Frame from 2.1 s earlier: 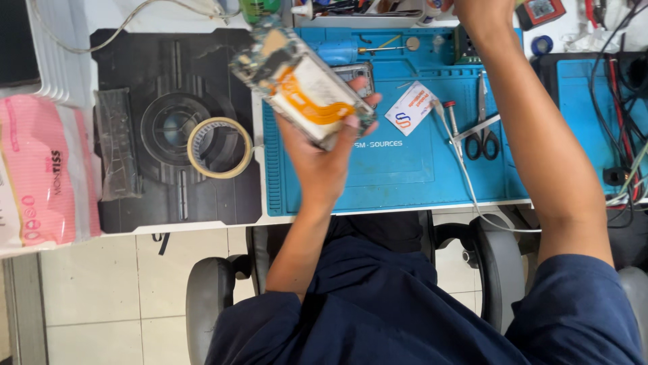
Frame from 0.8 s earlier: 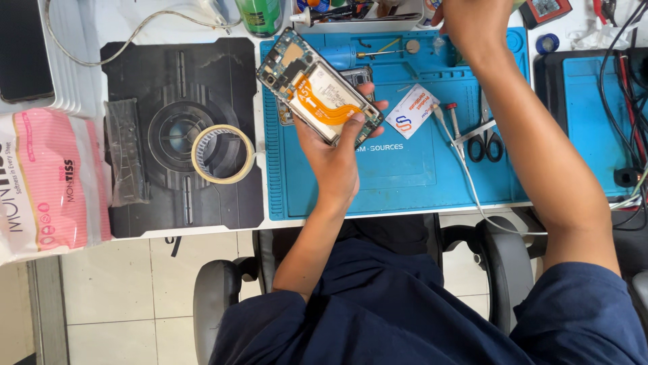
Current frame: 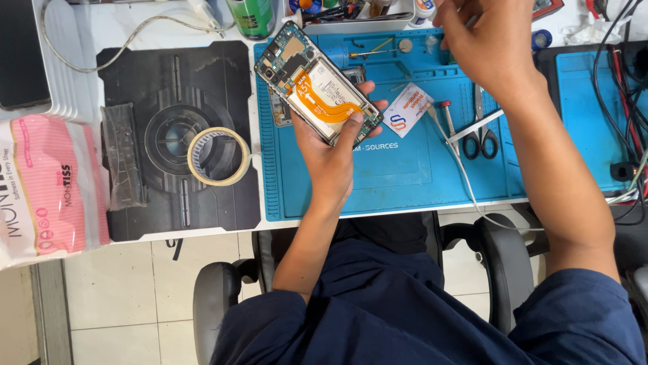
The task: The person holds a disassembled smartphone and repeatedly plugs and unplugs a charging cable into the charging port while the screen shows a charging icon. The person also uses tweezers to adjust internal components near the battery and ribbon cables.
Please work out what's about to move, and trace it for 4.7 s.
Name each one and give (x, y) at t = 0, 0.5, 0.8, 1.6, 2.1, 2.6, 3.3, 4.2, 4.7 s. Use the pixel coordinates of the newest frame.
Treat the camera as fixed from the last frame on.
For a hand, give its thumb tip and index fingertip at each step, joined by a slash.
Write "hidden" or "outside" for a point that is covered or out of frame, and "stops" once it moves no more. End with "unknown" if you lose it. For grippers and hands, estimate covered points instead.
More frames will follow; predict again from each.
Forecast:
disassembled smartphone with orange ribbon cable: (318, 86) (307, 88) (292, 92) (264, 102) (301, 98) (316, 112) (311, 118) (312, 118) (314, 112)
metal tweezers: (476, 125) (476, 125) (476, 125) (480, 132) (587, 131) (536, 156) (530, 161) (518, 164) (493, 108)
left hand: (358, 112)/(323, 77) (351, 111)/(312, 78) (336, 107)/(284, 78) (304, 111)/(254, 85) (365, 125)/(300, 89) (404, 156)/(326, 106) (401, 161)/(325, 115) (396, 155)/(315, 115) (396, 152)/(318, 110)
right hand: (446, 1)/(440, 10) (473, 12)/(472, 9) (440, 102)/(440, 97) (505, 127)/(494, 113) (537, 157)/(572, 107) (504, 176)/(516, 146) (482, 178)/(497, 155) (473, 168)/(488, 157) (471, 122)/(465, 126)

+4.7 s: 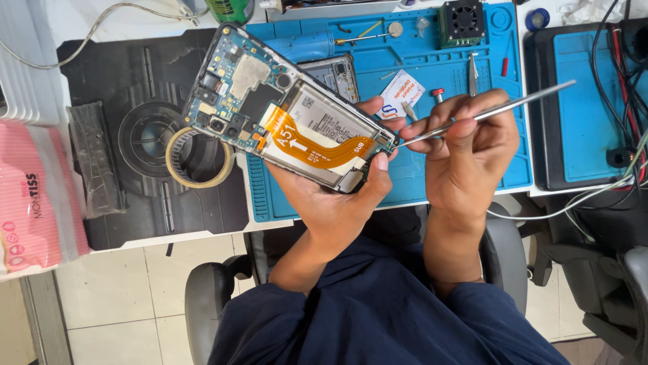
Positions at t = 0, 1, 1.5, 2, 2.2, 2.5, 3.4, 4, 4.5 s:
disassembled smartphone with orange ribbon cable: (292, 114) (298, 103) (300, 102) (297, 99) (302, 92) (307, 88) stops
metal tweezers: (488, 113) (441, 100) (435, 100) (430, 103) (449, 97) (554, 86) (590, 63) (570, 49) hidden
left hand: (383, 155)/(296, 110) (386, 154)/(309, 109) (387, 152)/(311, 105) (383, 150)/(306, 100) (379, 149)/(316, 91) stops
right hand: (464, 120)/(459, 121) (443, 97)/(429, 109) (441, 95)/(421, 101) (441, 95)/(422, 102) (461, 89)/(441, 93) (518, 71)/(517, 72) (569, 62)/(568, 64) (544, 57)/(548, 61) (499, 95)/(522, 90)

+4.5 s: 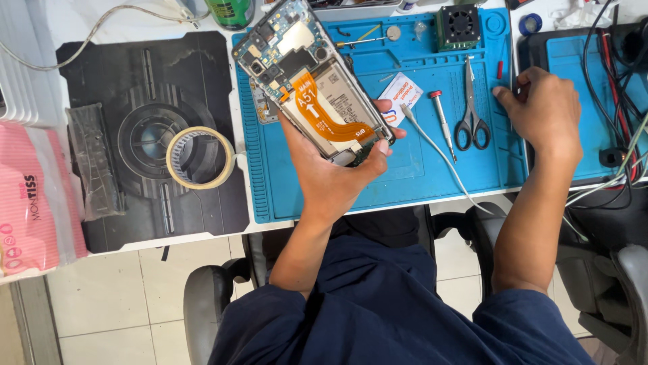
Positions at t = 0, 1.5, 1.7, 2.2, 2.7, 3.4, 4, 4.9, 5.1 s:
disassembled smartphone with orange ribbon cable: (314, 84) (336, 84) (336, 84) (348, 86) (349, 86) (356, 83) (354, 86) (360, 88) (355, 85)
left hand: (382, 142)/(324, 88) (392, 143)/(345, 90) (392, 142)/(347, 91) (389, 142)/(354, 81) (389, 144)/(356, 84) (391, 141)/(360, 78) (383, 152)/(358, 79) (402, 161)/(356, 86) (399, 161)/(345, 84)
right hand: (497, 94)/(519, 88) (401, 153)/(411, 137) (400, 149)/(410, 134) (411, 149)/(413, 138) (412, 143)/(411, 142) (425, 155)/(412, 144) (421, 150)/(414, 142) (418, 154)/(425, 115) (420, 150)/(416, 118)

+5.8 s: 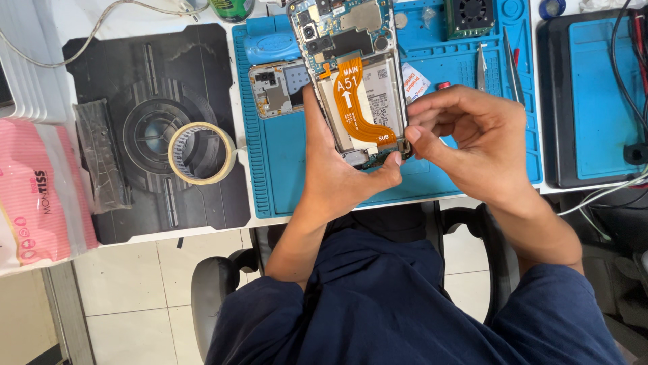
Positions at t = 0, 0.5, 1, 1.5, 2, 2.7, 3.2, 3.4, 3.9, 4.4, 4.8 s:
disassembled smartphone with orange ribbon cable: (351, 79) (349, 78) (346, 78) (343, 76) (356, 83) (372, 85) (379, 84) (385, 83) (407, 75) (405, 73) (391, 84)
left hand: (396, 159)/(340, 86) (391, 158)/(333, 78) (390, 159)/(331, 74) (388, 157)/(324, 70) (395, 164)/(341, 85) (400, 163)/(359, 80) (403, 164)/(365, 73) (405, 164)/(377, 81) (410, 160)/(387, 88) (416, 159)/(387, 90) (417, 152)/(391, 87)
right hand: (409, 133)/(411, 109) (410, 144)/(408, 103) (407, 148)/(408, 103) (406, 154)/(403, 105) (410, 140)/(411, 123) (417, 94)/(419, 83) (429, 63)/(439, 18) (438, 58)/(455, 25) (463, 51)/(486, 25) (460, 50)/(482, 23) (445, 63)/(458, 36)

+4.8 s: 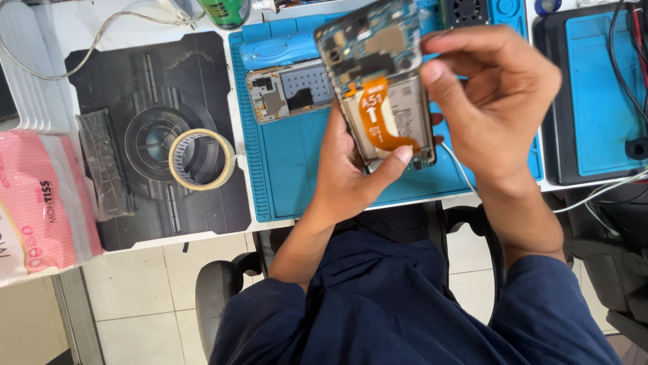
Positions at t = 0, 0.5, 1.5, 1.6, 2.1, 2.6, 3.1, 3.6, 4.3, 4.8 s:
disassembled smartphone with orange ribbon cable: (378, 86) (330, 74) (312, 73) (307, 72) (293, 74) (299, 73) (336, 80) (355, 81) (365, 83) (364, 83)
white charging cable: (462, 171) (470, 188) (500, 178) (499, 177) (488, 175) (483, 172) (437, 192) (445, 203) (430, 203) (430, 203)
left hand: (407, 152)/(378, 88) (369, 122)/(337, 64) (362, 124)/(309, 59) (360, 124)/(305, 62) (357, 122)/(297, 72) (358, 122)/(292, 68) (363, 122)/(334, 68) (384, 132)/(356, 80) (401, 150)/(358, 81) (394, 145)/(355, 80)
right hand: (430, 63)/(442, 37) (414, 135)/(430, 122) (392, 150)/(406, 143) (392, 149)/(403, 144) (384, 149)/(392, 145) (375, 146)/(385, 141) (517, 309)/(501, 321) (435, 231)/(452, 228) (362, 77)/(367, 33) (372, 77)/(368, 41)

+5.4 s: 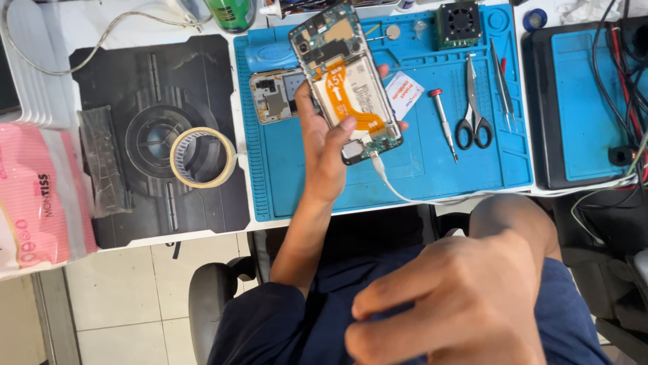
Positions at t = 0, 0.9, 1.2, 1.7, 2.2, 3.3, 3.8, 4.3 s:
disassembled smartphone with orange ribbon cable: (346, 83) (304, 70) (310, 64) (313, 66) (316, 66) stops
white charging cable: (446, 200) (495, 181) stops
left hand: (351, 119)/(333, 69) (357, 137)/(268, 74) (361, 134)/(272, 72) (363, 134)/(277, 71) (363, 135)/(276, 79) stops
right hand: (410, 340)/(430, 326) (379, 150)/(393, 127) (385, 144)/(395, 132) (385, 145)/(397, 133) (387, 144)/(401, 134) stops

